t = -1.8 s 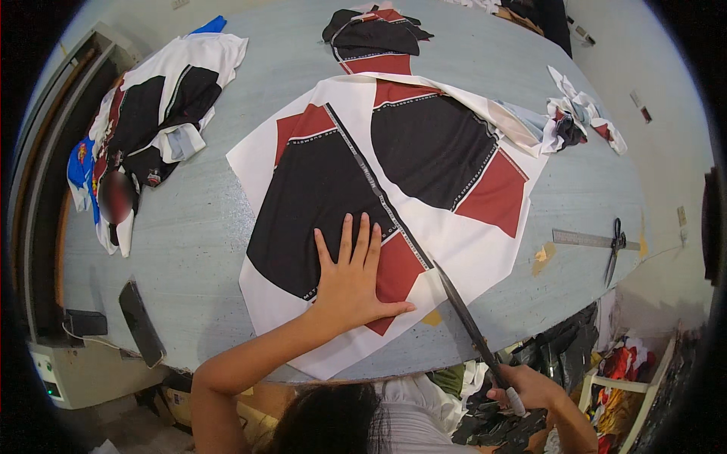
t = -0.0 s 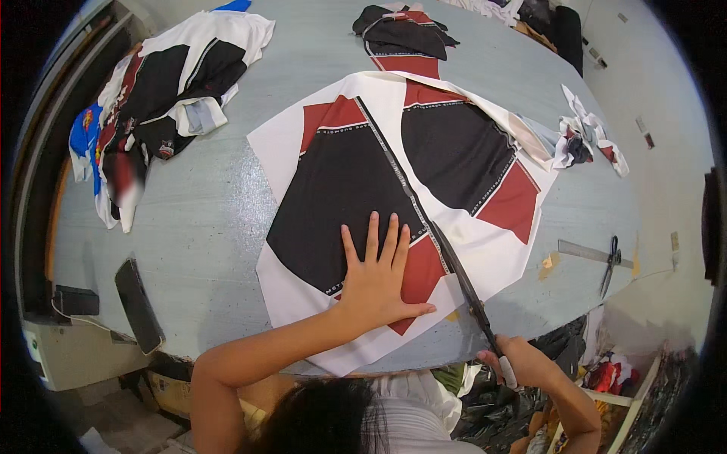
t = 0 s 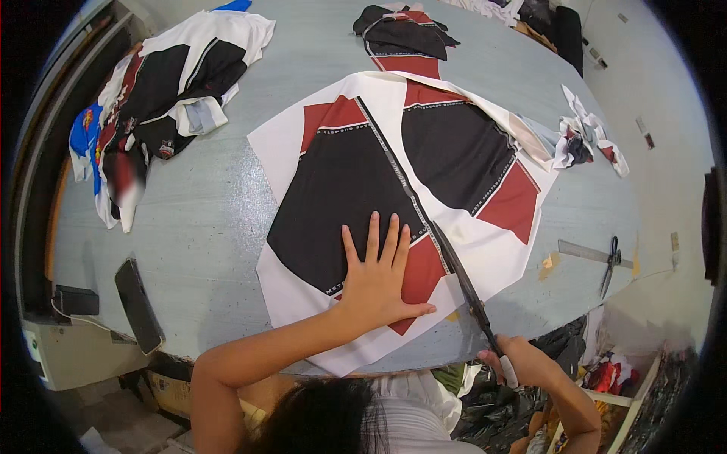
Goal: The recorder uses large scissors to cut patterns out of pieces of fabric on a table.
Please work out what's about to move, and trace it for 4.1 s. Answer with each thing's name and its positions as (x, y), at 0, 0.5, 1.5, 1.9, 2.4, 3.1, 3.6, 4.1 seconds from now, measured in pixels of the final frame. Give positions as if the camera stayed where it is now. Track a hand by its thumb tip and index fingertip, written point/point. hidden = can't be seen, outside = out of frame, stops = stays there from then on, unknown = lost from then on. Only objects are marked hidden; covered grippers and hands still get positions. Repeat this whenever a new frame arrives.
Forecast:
large black tailor's scissors: (477, 308) (472, 298) (458, 262) (449, 244) (435, 219) (422, 194) (411, 172) (405, 157)
right hand: (479, 354)/(500, 361) (474, 341)/(491, 346) (456, 297)/(481, 310) (448, 277)/(476, 297) (432, 247)/(460, 283) (419, 218)/(452, 256) (403, 196)/(435, 225) (394, 163)/(429, 203)

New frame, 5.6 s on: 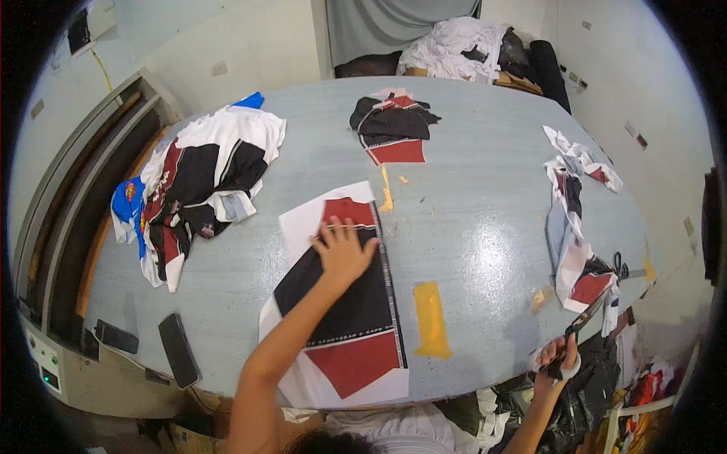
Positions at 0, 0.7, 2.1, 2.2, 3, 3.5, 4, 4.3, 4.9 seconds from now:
large black tailor's scissors: (577, 325) (550, 315) (535, 336) (528, 343) (475, 406) (482, 421) (468, 419) (463, 406) (467, 401)
black and red sleeve panel on white fabric: (341, 293) (418, 291) (371, 260) (370, 260) (347, 289) stops
left hand: (376, 242)/(350, 221) (385, 213)/(388, 198) (340, 253)/(329, 224) (372, 261)/(365, 235) (277, 289)/(270, 266) (395, 327)/(402, 301) (427, 340)/(436, 300) (427, 340)/(437, 301) (428, 346)/(439, 302)
right hand: (575, 335)/(560, 343) (546, 338)/(532, 344) (517, 369)/(517, 368) (514, 377)/(514, 377) (486, 440)/(472, 439) (499, 453)/outside outside/(473, 453) (465, 451)/(472, 450) (466, 447)/(474, 444)

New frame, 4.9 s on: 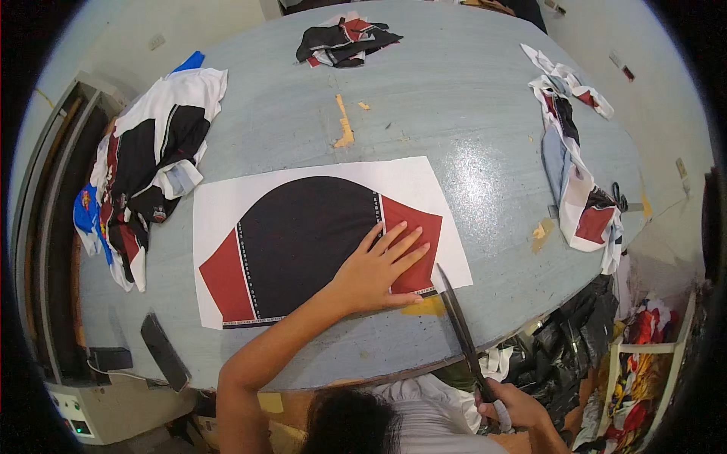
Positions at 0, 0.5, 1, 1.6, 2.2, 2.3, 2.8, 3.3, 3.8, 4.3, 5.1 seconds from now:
large black tailor's scissors: (469, 355) (473, 362) (476, 361) (463, 344) (467, 355) (467, 356) (464, 357) (466, 355) (469, 334) (465, 322) (463, 305)
black and red sleeve panel on white fabric: (311, 243) (312, 245) (311, 250) (311, 257) (315, 263) (316, 267) (317, 273) (317, 278) stops
right hand: (473, 408)/(481, 402) (471, 409)/(490, 401) (472, 409)/(491, 402) (460, 401)/(475, 392) (453, 398)/(464, 397) (453, 398)/(462, 399) (450, 399)/(459, 401) (449, 398)/(462, 402) (451, 386)/(471, 389) (448, 370)/(470, 376) (450, 347)/(475, 358)

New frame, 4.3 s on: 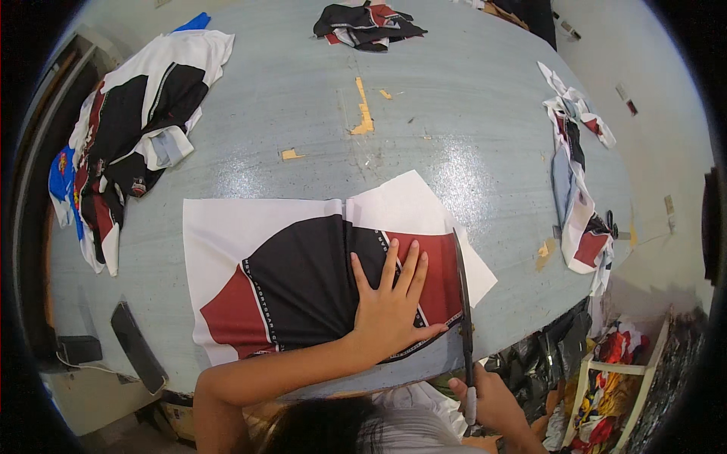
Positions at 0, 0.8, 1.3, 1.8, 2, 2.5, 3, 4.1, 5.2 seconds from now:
large black tailor's scissors: (467, 333) (468, 316) (517, 342) (516, 338) (514, 353) (543, 345) (482, 387) (475, 377) (471, 358)
black and red sleeve panel on white fabric: (317, 281) (316, 281) (355, 259) (351, 236) (360, 217) (354, 213) (349, 212) hidden (363, 217)
right hand: (450, 380)/(467, 386) (455, 358)/(473, 368) (504, 358)/(480, 365) (501, 372)/(485, 384) (491, 383)/(477, 390) (512, 389)/(514, 381) (505, 430)/(491, 431) (472, 424)/(481, 421) (463, 412)/(473, 405)

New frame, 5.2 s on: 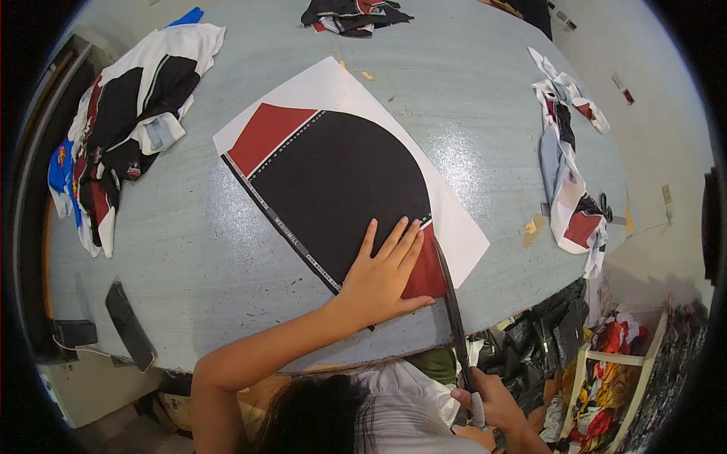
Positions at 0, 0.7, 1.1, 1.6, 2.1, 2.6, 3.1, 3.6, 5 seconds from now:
large black tailor's scissors: (458, 337) (453, 325) (451, 324) (450, 307) (452, 299) (450, 285) (452, 268) (457, 252) (467, 241)
black and red sleeve panel on white fabric: (342, 191) (342, 193) (342, 193) (342, 192) (341, 193) hidden hidden hidden (331, 205)
left hand: (432, 301)/(418, 233) (427, 285)/(420, 237) unknown
right hand: (449, 393)/(461, 388) (440, 385)/(449, 384) (436, 379)/(448, 383) (436, 357)/(444, 365) (442, 347)/(453, 359) (438, 333)/(454, 342) (444, 315)/(459, 327) (453, 301)/(476, 313) (478, 282)/(496, 293)

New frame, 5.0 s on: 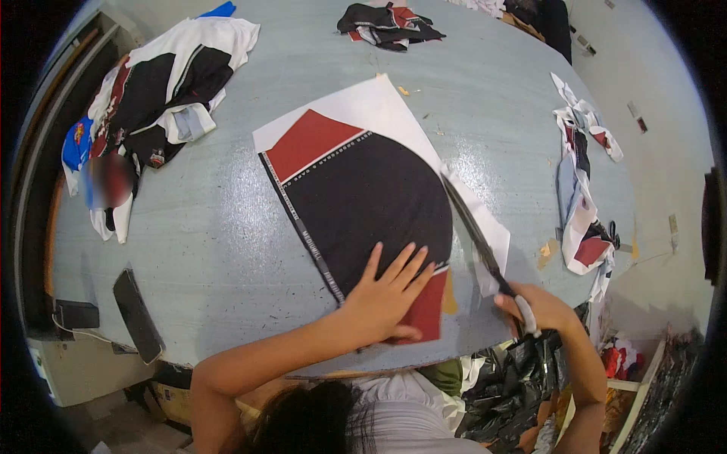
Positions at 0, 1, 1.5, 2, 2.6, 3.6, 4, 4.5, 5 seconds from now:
large black tailor's scissors: (488, 259) (470, 296) (467, 289) (468, 276) (470, 269) (467, 245) (472, 283) (464, 300) (456, 298)
black and red sleeve panel on white fabric: (363, 213) hidden hidden hidden hidden (356, 240) (345, 247) (346, 251) hidden
right hand: (497, 299)/(511, 311) (468, 339)/(485, 349) (466, 334)/(482, 347) (471, 321)/(489, 331) (476, 315)/(498, 324) (477, 289)/(502, 293) (481, 329)/(494, 339) (471, 352)/(484, 356) (460, 354)/(483, 360)

